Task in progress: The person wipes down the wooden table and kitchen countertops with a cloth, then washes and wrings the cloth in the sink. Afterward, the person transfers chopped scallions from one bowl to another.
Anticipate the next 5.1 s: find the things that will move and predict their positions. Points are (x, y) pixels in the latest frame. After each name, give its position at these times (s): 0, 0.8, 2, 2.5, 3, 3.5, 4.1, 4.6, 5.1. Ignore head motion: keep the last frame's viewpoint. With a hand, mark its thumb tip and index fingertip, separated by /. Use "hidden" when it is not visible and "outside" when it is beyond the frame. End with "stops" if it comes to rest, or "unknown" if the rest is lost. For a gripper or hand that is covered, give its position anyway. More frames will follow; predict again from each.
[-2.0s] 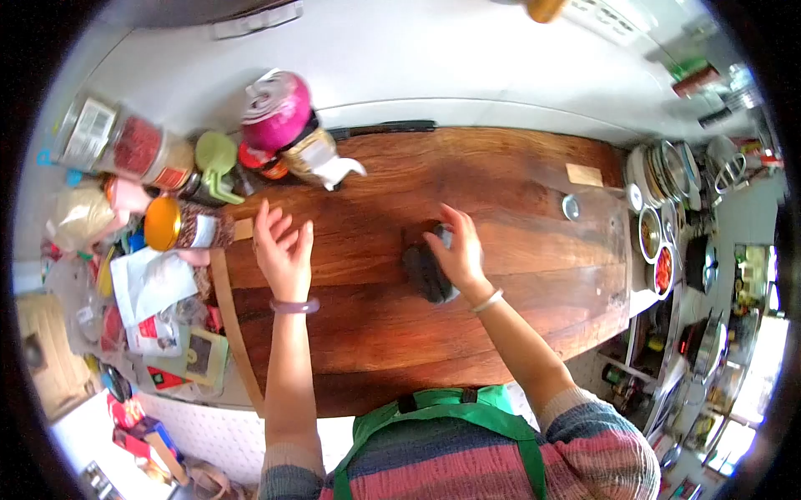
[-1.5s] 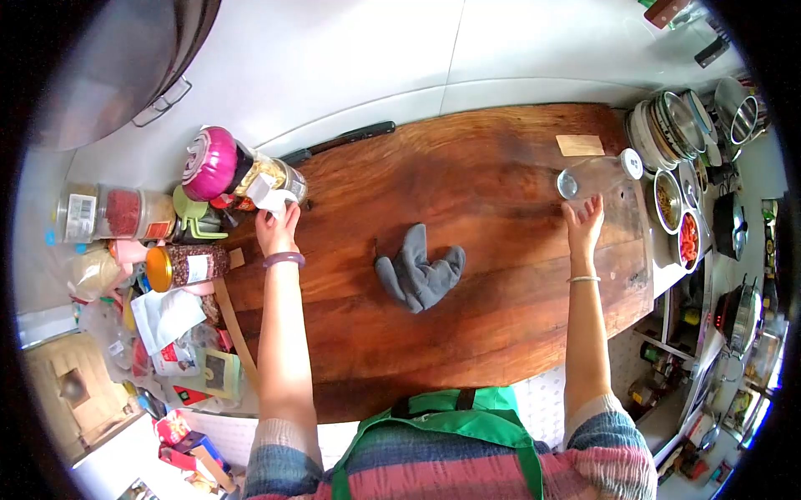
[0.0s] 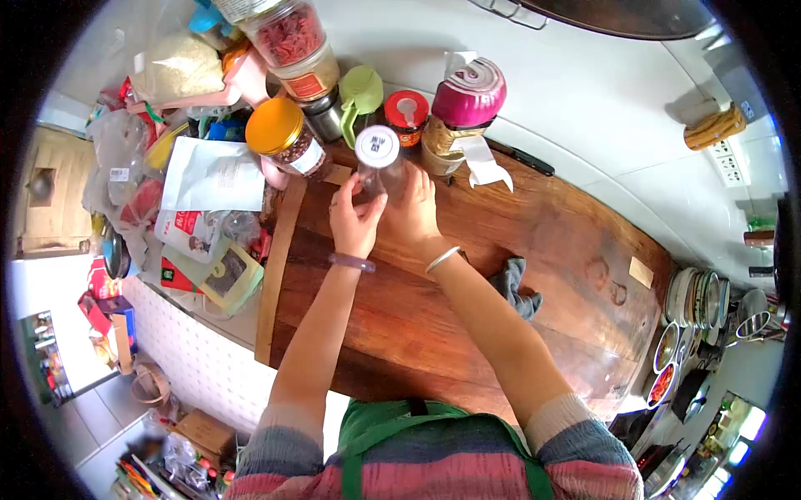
gray and green cloth: (514, 287) (514, 287) (358, 281) (363, 271) stops
clear jar with white lid: (379, 162) (357, 133) stops
plain white pouch: (213, 176) (213, 176) (213, 176) (204, 171) (187, 230) (177, 251) (321, 210) (287, 216) (294, 220)
pale green pouch: (223, 275) (223, 275) (223, 275) (227, 280) (218, 301) (200, 315) (291, 210) (264, 211) (264, 204)
left hand: (383, 197)/(357, 175) (361, 165)/(333, 156) (186, 251)/(169, 259) (190, 252)/(184, 243) (178, 270)/(177, 257) (154, 290)/(153, 281) (276, 263)/(252, 226) (270, 254)/(243, 222) (293, 256)/(244, 229)
right hand: (384, 199)/(408, 160) (379, 214)/(392, 171) (315, 286)/(301, 259) (217, 203)/(206, 175) (206, 264)/(190, 243) (284, 235)/(290, 209) (347, 215)/(357, 204) (306, 227)/(325, 208) (271, 160)/(244, 113)

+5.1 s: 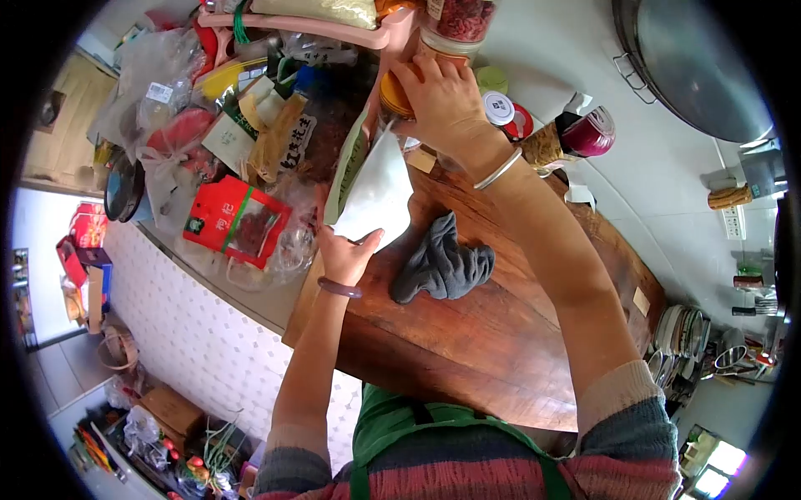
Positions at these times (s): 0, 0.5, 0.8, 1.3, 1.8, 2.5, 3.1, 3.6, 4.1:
plain white pouch: (378, 194) (373, 187) (378, 194) (356, 182) (375, 159) (405, 133) (407, 133) (414, 133) (410, 117)
white pouch with red label: hidden hidden (367, 154) hidden hidden (371, 173) (367, 173) (381, 168) (382, 135)
pale green pouch: (345, 169) (330, 147) (334, 157) (321, 161) (340, 145) (356, 142) (355, 141) (368, 134) (262, 101)
jar with yellow lid: (400, 102) (430, 115) (438, 118) stops
left hand: (376, 232)/(324, 189) (357, 220)/(330, 189) (340, 224)/(329, 193) (333, 213)/(327, 190) (341, 190)/(335, 166) (358, 178)/(342, 159) (353, 178)/(348, 161) (359, 168)/(354, 154) (288, 122)/(281, 117)
right hand: (404, 123)/(398, 63) (439, 135)/(413, 83) (442, 157)/(442, 108) (365, 232)/(381, 178) (374, 202)/(400, 162) (390, 196)/(413, 166) (374, 200)/(414, 166) (376, 190)/(414, 165) (376, 180)/(408, 156)

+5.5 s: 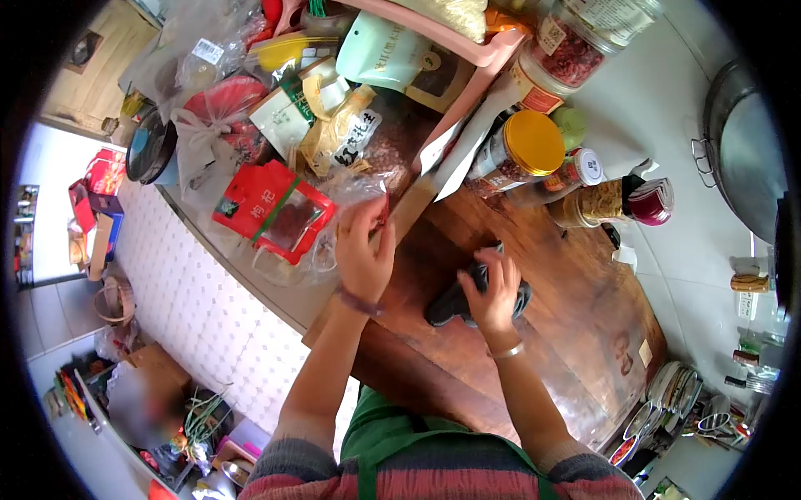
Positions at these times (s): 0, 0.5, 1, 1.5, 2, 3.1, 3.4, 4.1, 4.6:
gray and green cloth: (473, 290) (435, 260) (411, 293) (407, 326) (409, 326) (407, 330) stops
plain white pouch: (476, 140) (476, 140) (476, 140) (476, 140) (476, 140) (476, 140) (476, 140) (483, 158) (477, 182)
red goji berry packet: (274, 210) (274, 210) (275, 208) (284, 238) (427, 158) (455, 160) stops
clear plastic bag: (344, 212) (344, 212) (344, 212) (344, 212) (344, 212) (324, 253) (333, 320) (339, 316) (312, 305)
left hand: (386, 223)/(378, 200) (325, 295)/(320, 279) (278, 240)/(258, 231) (278, 271)/(266, 262) (410, 194)/(401, 190) (311, 199)/(314, 186) (351, 241)/(348, 221) (365, 238)/(355, 221) (365, 248)/(364, 242)
right hand: (462, 275)/(480, 255) (434, 290)/(427, 257) (404, 331)/(401, 295) (408, 366)/(398, 336) (408, 366)/(400, 335) (407, 366)/(398, 335) (409, 353)/(414, 319) (432, 195)/(473, 179) (444, 269)/(468, 244)

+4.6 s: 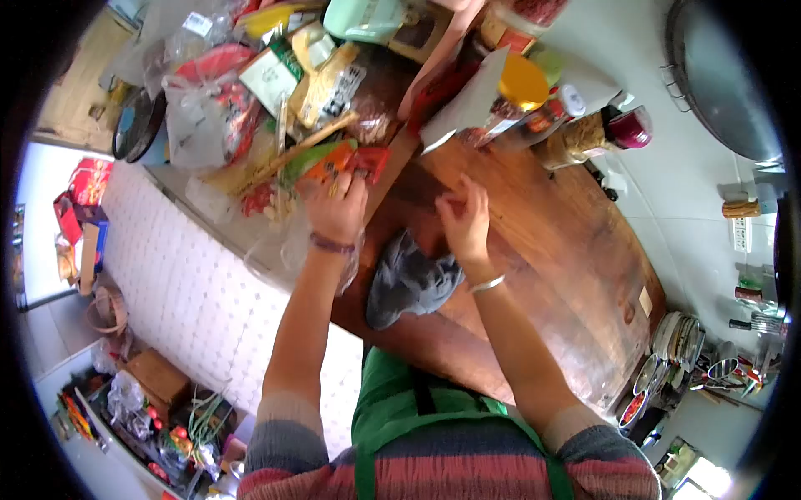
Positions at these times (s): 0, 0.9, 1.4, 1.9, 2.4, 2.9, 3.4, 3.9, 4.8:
clear plastic bag: (307, 250) (449, 102) (295, 367) (267, 339) (263, 308) (259, 308) (267, 308) stops
small red packet: (367, 164) (541, 68) (533, 72) stops
unpeeled garlic pieces: hidden hidden (332, 200) (332, 200) (311, 236) (302, 251) stops
clear bowl of peeled garlic: (278, 204) (278, 204) (278, 204) (278, 204) (279, 211) (273, 222) (273, 221) (271, 217) (271, 215)
long tan chopstick packet: (298, 150) (298, 150) (298, 150) (298, 150) (298, 150) (298, 150) (276, 167) (265, 172) (321, 196)
chopsticks in clear wrapper: (282, 125) (282, 125) (282, 125) (282, 125) (282, 125) (282, 125) (282, 125) (258, 179) (301, 195)
left hand: (357, 189)/(356, 181) (539, 92)/(541, 93) (217, 243)/(196, 205) (258, 269)/(255, 261) (261, 230)/(259, 239) (248, 232)/(249, 242) (254, 236)/(252, 243) (254, 236)/(251, 243) (256, 235)/(257, 240)
right hand: (438, 204)/(459, 178) (459, 250)/(465, 233) (449, 255)/(460, 232) (331, 218)/(326, 183) (314, 246)/(317, 223) (331, 171)/(323, 156) (318, 158)/(310, 146) (292, 162)/(278, 154) (360, 196)/(354, 166)

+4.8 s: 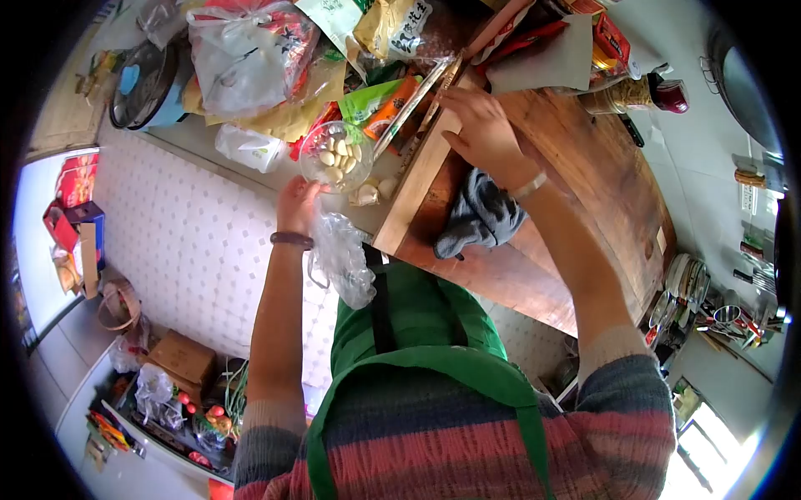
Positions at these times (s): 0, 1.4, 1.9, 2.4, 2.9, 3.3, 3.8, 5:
gray and green cloth: (481, 216) (546, 209) (515, 215) hidden hidden hidden hidden (116, 275)
clear plastic bag: (342, 259) (324, 297) (175, 269) (110, 254) (68, 180) (65, 93) (121, 32) hidden
left hand: (317, 181)/(318, 187) (274, 279)/(271, 250) (130, 280)/(140, 269) (98, 284)/(100, 275) (58, 212)/(58, 206) unknown
right hand: (451, 133)/(446, 102) (543, 230)/(556, 208) (502, 241)/(522, 224) (413, 264)/(428, 256) (200, 211)/(214, 216) (153, 168)/(166, 172) (95, 139)/(102, 148) (108, 295)/(113, 282)

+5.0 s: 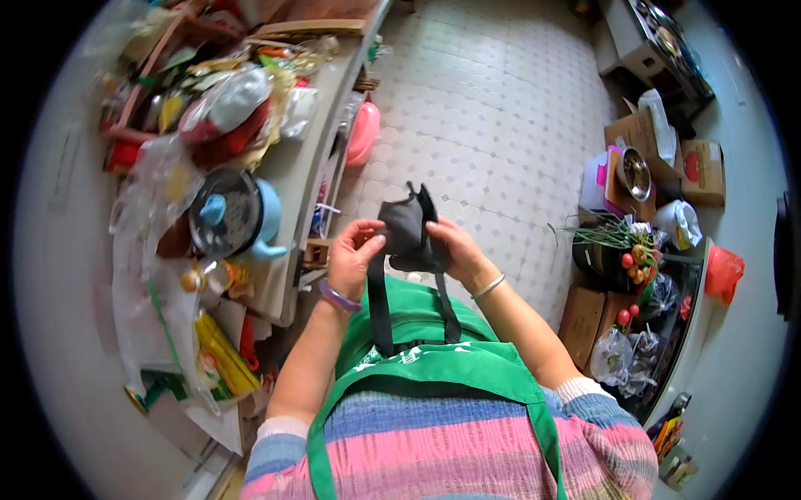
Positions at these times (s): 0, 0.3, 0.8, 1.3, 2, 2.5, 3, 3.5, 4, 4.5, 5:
gray and green cloth: (411, 230) (457, 114) outside outside outside outside outside outside outside outside outside
left hand: (381, 239)/(380, 225) (416, 119)/(418, 103) outside outside outside outside outside outside outside outside outside
right hand: (429, 223)/(413, 220) (491, 108)/(476, 108) outside outside/(485, 1) outside outside outside outside outside outside outside

